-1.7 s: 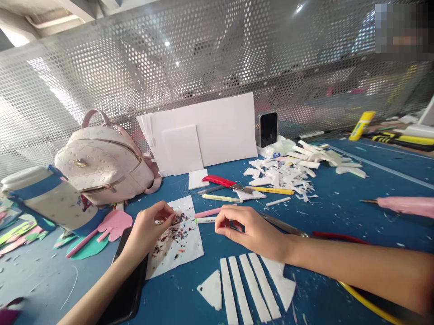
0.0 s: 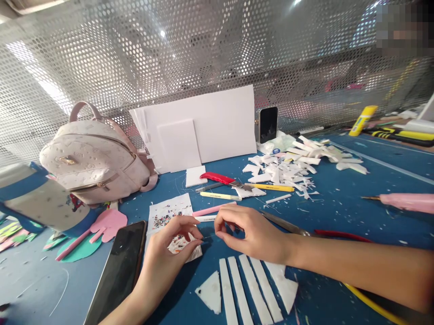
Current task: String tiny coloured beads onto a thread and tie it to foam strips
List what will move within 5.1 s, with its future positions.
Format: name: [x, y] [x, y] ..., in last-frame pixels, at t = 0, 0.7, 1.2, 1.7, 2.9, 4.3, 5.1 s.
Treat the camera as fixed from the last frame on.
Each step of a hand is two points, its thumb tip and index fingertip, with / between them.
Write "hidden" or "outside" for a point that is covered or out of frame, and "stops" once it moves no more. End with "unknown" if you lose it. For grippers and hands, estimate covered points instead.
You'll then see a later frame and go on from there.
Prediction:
thin clear thread: [210, 236] [216, 253] [218, 256] [217, 247] [212, 245] stops
tiny coloured bead: [202, 240] [214, 251] [217, 257] hidden hidden hidden hidden
left hand: [198, 239]/[198, 226] [212, 250]/[210, 252] [215, 253]/[209, 260] [218, 260]/[217, 269] [200, 235]/[200, 237] [160, 217]/[162, 222] [160, 215]/[161, 220]
right hand: [221, 233]/[221, 237] [220, 253]/[217, 251] [222, 254]/[218, 255] [223, 244]/[220, 245] [216, 240]/[215, 244] [218, 232]/[214, 241] [218, 232]/[215, 241]

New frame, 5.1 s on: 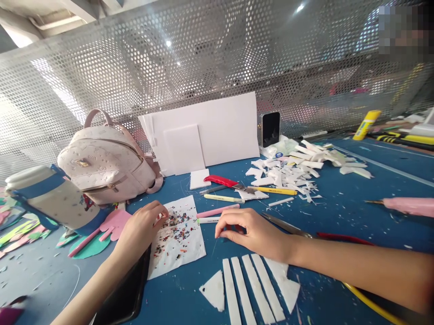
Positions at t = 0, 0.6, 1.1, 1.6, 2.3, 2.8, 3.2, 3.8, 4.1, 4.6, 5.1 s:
thin clear thread: [216, 243] [212, 232] stops
tiny coloured bead: [167, 217] [201, 236] [203, 240] [203, 240] [203, 240] [201, 237] [201, 239] stops
left hand: [165, 215]/[167, 221] [197, 233]/[199, 240] [200, 236]/[202, 242] [200, 237]/[202, 243] [199, 236]/[202, 242] [199, 233]/[200, 241] [199, 236]/[201, 243] [200, 236]/[203, 246] stops
right hand: [221, 232]/[218, 241] [224, 225]/[222, 227] [224, 224]/[222, 228] [224, 225]/[223, 228] stops

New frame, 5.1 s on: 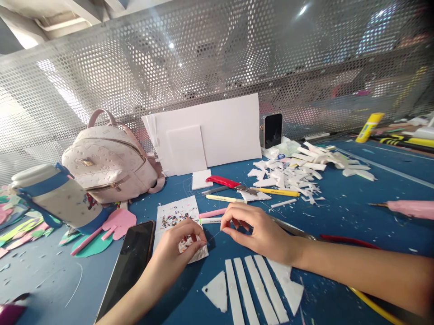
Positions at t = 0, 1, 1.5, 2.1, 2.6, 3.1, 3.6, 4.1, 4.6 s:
thin clear thread: [215, 234] [215, 241] [217, 245] [218, 247] [218, 238] [219, 235] [219, 237] stops
tiny coloured bead: [206, 242] [208, 246] [215, 247] [216, 246] [215, 242] [212, 242] [213, 244] stops
left hand: [204, 238]/[205, 247] [206, 242]/[208, 251] [212, 244]/[214, 253] [214, 243]/[215, 249] [213, 240]/[215, 245] [209, 241]/[208, 237] [209, 243]/[209, 236] [209, 243]/[208, 237] [209, 244]/[211, 242]
right hand: [227, 227]/[225, 232] [225, 235]/[224, 239] [222, 242]/[222, 247] [221, 247]/[222, 246] [222, 230]/[226, 234] [227, 226]/[230, 230] [226, 229]/[229, 232] [227, 231]/[230, 234] [226, 233]/[229, 236]

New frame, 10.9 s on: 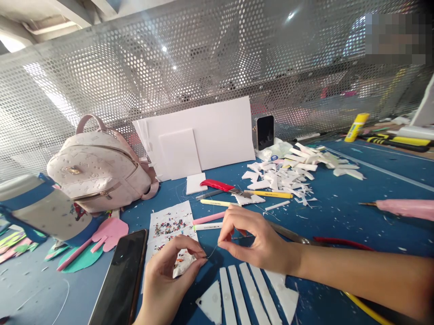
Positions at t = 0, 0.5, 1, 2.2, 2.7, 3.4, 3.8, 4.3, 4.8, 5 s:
thin clear thread: [213, 251] [213, 253] [214, 262] [214, 262] [213, 250] [213, 251] [212, 251] [213, 250] [212, 247] [212, 247]
left hand: [199, 255]/[200, 257] [201, 255]/[201, 257] [205, 259]/[209, 261] [203, 262]/[207, 264] [173, 227]/[177, 227] [177, 227]/[183, 229] [180, 225]/[184, 228] [177, 221]/[181, 226] [190, 225]/[189, 228] [189, 226]/[187, 228]
right hand: [221, 242]/[226, 246] [221, 250]/[228, 253] [217, 270]/[217, 261] [216, 264]/[217, 258] [216, 245]/[218, 248] [215, 247]/[218, 249] [215, 247]/[218, 250] [215, 245]/[218, 249] [216, 242]/[218, 246] [215, 241]/[218, 245]

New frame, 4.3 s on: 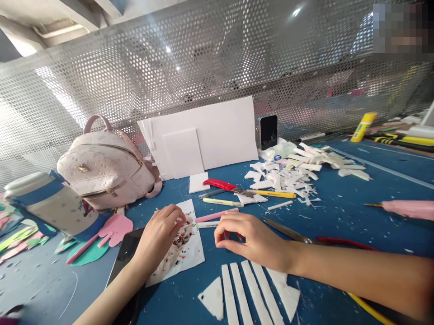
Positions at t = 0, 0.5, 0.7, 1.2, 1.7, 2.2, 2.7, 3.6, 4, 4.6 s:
left hand: [180, 219]/[184, 224] [193, 222]/[192, 226] [192, 224]/[190, 226] [190, 223]/[192, 220] [187, 219]/[209, 219] [188, 225]/[219, 226] [188, 226]/[218, 224] [188, 225]/[217, 223] [190, 225]/[218, 223] [192, 225]/[218, 223]
right hand: [218, 242]/[220, 246] [218, 240]/[220, 243] [218, 239]/[220, 242] [218, 239]/[220, 241] [218, 235]/[221, 237] [220, 243]/[221, 246] [221, 241]/[224, 247] [222, 241]/[225, 247] [221, 242]/[223, 249] [218, 237]/[219, 239]

